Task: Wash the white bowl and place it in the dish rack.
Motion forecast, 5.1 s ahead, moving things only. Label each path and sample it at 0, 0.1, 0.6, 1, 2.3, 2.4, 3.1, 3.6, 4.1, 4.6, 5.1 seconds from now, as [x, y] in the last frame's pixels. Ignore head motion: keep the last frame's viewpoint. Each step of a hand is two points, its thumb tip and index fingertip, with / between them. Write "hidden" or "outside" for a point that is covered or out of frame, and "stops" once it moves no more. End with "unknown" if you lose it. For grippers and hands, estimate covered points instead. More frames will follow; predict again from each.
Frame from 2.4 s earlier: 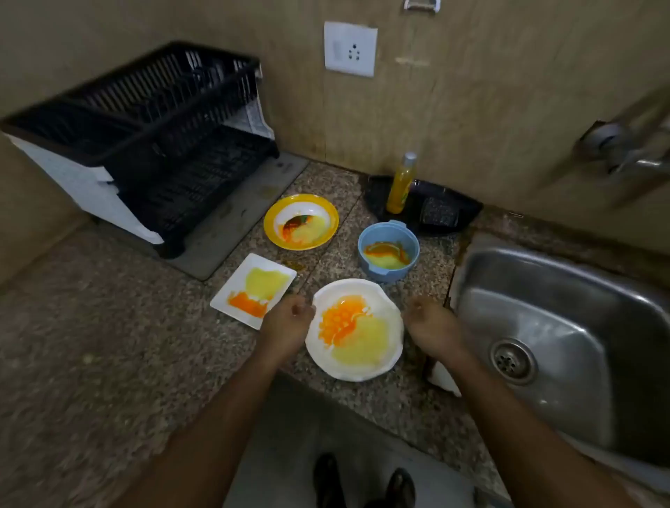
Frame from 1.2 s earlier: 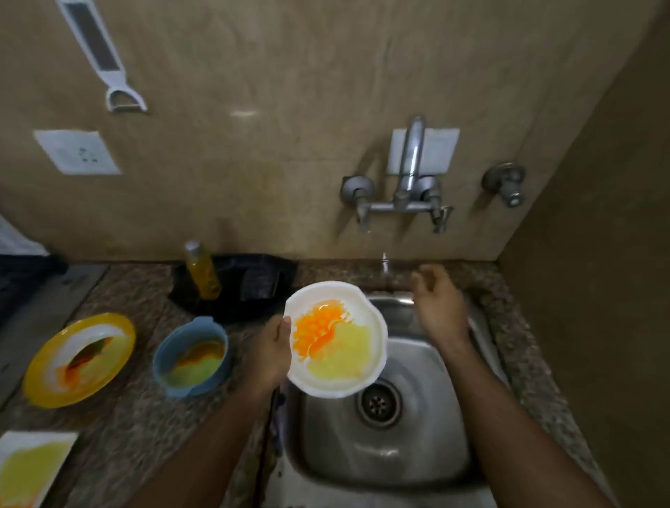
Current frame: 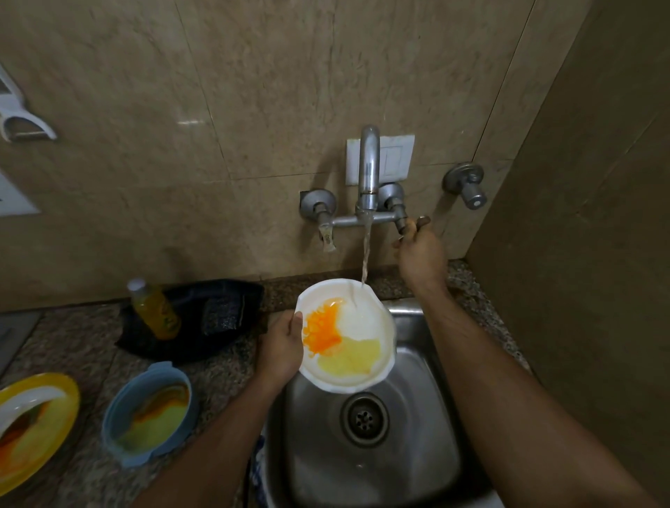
white scalloped bowl: [345, 335] [347, 335] [361, 335] [369, 335] [349, 330] [354, 334] [375, 335] [377, 336] [359, 315] stops
left hand: [297, 311]/[309, 326] [298, 310]/[310, 324] [320, 310]/[331, 318] [327, 308]/[337, 311] [324, 302]/[325, 286] [329, 314]/[338, 293] [336, 299]/[344, 310] [339, 303]/[345, 311] [326, 279]/[332, 289] [327, 289]/[333, 291] [319, 300]/[319, 289]
right hand: [411, 220]/[404, 231] [409, 227]/[406, 233] [326, 366]/[326, 328] [337, 376]/[332, 336] [397, 351]/[384, 340] [401, 341]/[389, 337] [339, 339]/[354, 311] [350, 356]/[345, 323] [363, 367]/[365, 331] [373, 379]/[376, 324] [373, 331]/[397, 310]

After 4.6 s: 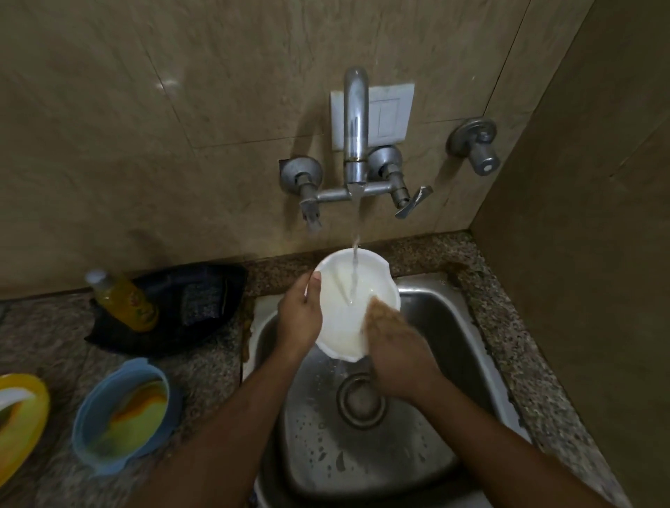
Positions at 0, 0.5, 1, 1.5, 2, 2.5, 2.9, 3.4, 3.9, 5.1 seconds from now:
white scalloped bowl: [353, 304] [349, 304] [352, 347] [348, 341] [369, 329] [371, 310] [379, 316] [367, 299] [379, 284] [356, 282]
left hand: [315, 274]/[322, 274] [306, 287]/[306, 273] [348, 277]/[351, 278] [330, 287]/[333, 294] [330, 287]/[341, 290] [332, 275]/[346, 280] [337, 272]/[350, 282] [326, 259]/[336, 262] [335, 247]/[348, 251] [327, 279]/[324, 259]
right hand: [369, 367]/[372, 308] [368, 317]/[395, 293] [381, 311]/[382, 304] [367, 319]/[371, 281] [339, 340]/[344, 298] [322, 354]/[327, 304] [340, 331]/[344, 287] [326, 362]/[327, 312] [337, 341]/[339, 296] [346, 338]/[324, 303]

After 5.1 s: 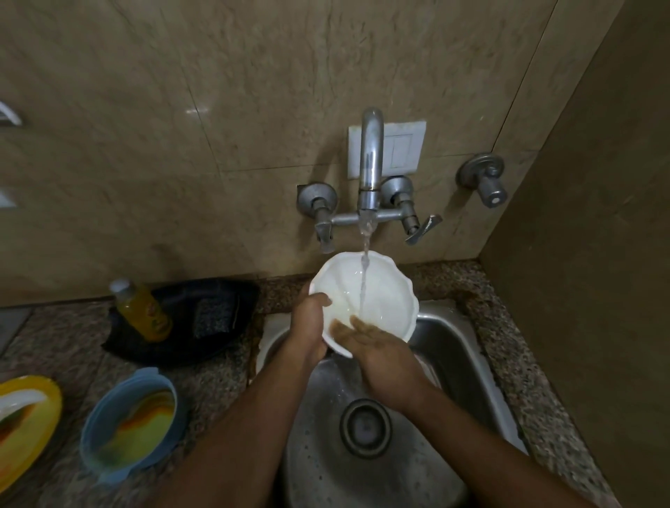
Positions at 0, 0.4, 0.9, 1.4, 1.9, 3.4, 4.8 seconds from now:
white scalloped bowl: [364, 304] [359, 316] [383, 323] [381, 316] [354, 320] [376, 350] [362, 343]
left hand: [336, 300]/[334, 280] [324, 313]/[327, 286] [338, 298]/[355, 305] [344, 280]/[355, 285] [327, 304]/[325, 289] [339, 313]/[351, 320] [346, 312]/[354, 313]
right hand: [352, 359]/[332, 323] [361, 388]/[334, 339] [347, 389]/[342, 313] [377, 394]/[360, 330] [366, 401]/[341, 342] [356, 369]/[344, 335] [391, 384]/[393, 331]

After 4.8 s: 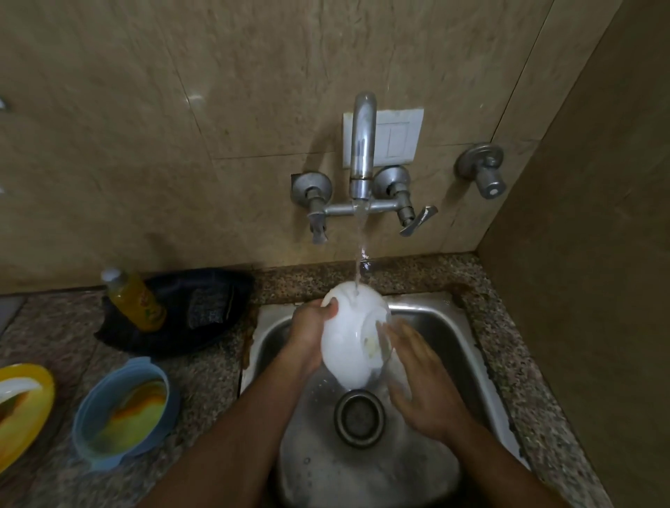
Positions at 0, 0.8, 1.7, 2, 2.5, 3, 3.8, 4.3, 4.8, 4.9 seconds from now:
white scalloped bowl: [355, 335] [340, 342] [338, 340] [338, 343] [333, 340] [338, 342] [334, 341] [347, 338] [335, 339] [338, 339]
left hand: [339, 303]/[347, 304] [316, 285]/[328, 313] [314, 278]/[319, 302] [305, 291]/[314, 312] [286, 300]/[295, 315] [283, 322]/[295, 327] [312, 273]/[317, 302] [312, 277]/[323, 308] [292, 290]/[309, 318] [292, 291]/[311, 319]
right hand: [383, 376]/[386, 323] [355, 294]/[343, 290] [348, 292]/[342, 289] [362, 286]/[352, 294] [354, 303]/[363, 276] [358, 318]/[364, 283] [343, 313]/[342, 287] [337, 325]/[338, 287] [341, 330]/[349, 290] [357, 320]/[371, 285]

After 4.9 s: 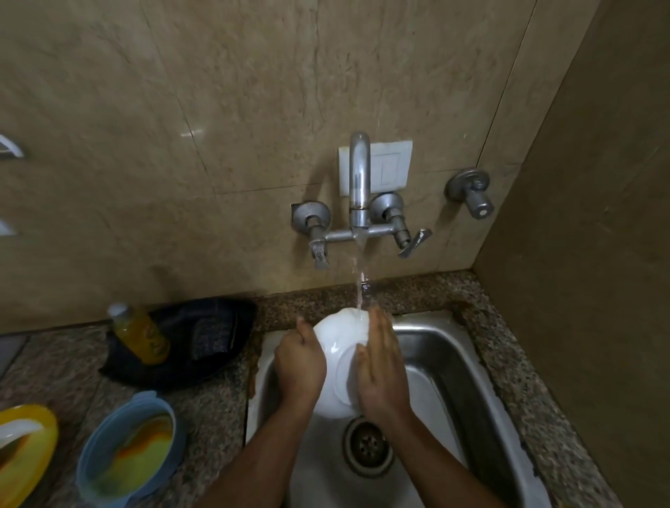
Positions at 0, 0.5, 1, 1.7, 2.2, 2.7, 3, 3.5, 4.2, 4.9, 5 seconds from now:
white scalloped bowl: [343, 362] [343, 360] [336, 358] [339, 357] [342, 363] [345, 347] [344, 364] [338, 343] [364, 337] [361, 332] [369, 334]
left hand: [296, 317]/[315, 344] [285, 321]/[298, 332] [296, 305]/[306, 327] [283, 320]/[298, 338] [283, 339]/[294, 345] [295, 309]/[304, 325] [296, 333]/[299, 343] [288, 326]/[282, 316] [322, 320]/[315, 310] [318, 312]/[306, 301] [316, 314]/[306, 304]
right hand: [361, 343]/[373, 307] [390, 315]/[374, 327] [347, 336]/[351, 300] [344, 350]/[347, 310] [385, 315]/[371, 322] [330, 328]/[326, 298] [357, 338]/[361, 309] [351, 344]/[358, 304] [360, 348]/[371, 306] [385, 371]/[379, 328] [406, 336]/[413, 304]

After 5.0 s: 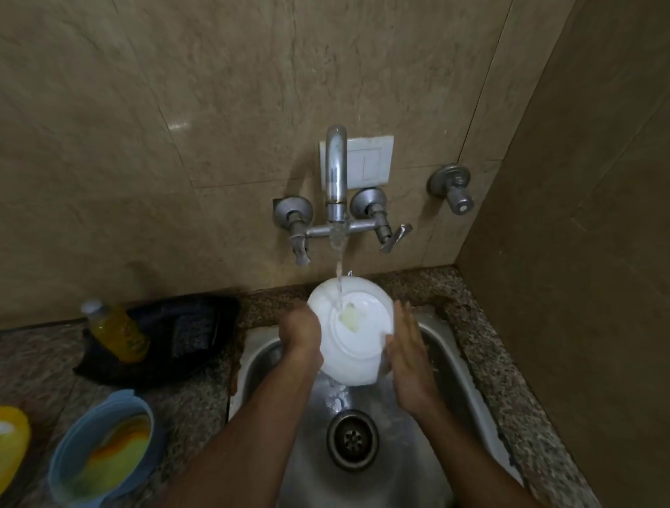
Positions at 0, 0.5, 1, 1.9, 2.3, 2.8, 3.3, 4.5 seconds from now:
white scalloped bowl: [351, 330] [334, 334] [343, 338] [372, 343] [326, 355] [304, 374] [316, 381] [307, 387]
left hand: [299, 311]/[288, 301] [293, 293]/[308, 311] [304, 328]/[317, 329] [340, 319]/[344, 328] [293, 355]/[291, 335] [271, 399]/[263, 358] [270, 390]/[277, 353] [264, 403]/[270, 367]
right hand: [387, 331]/[395, 300] [377, 319]/[360, 318] [387, 307]/[373, 317] [405, 346]/[400, 318] [386, 276]/[386, 263] [384, 240]/[386, 235] [348, 359]/[338, 354] [349, 380]/[336, 359]

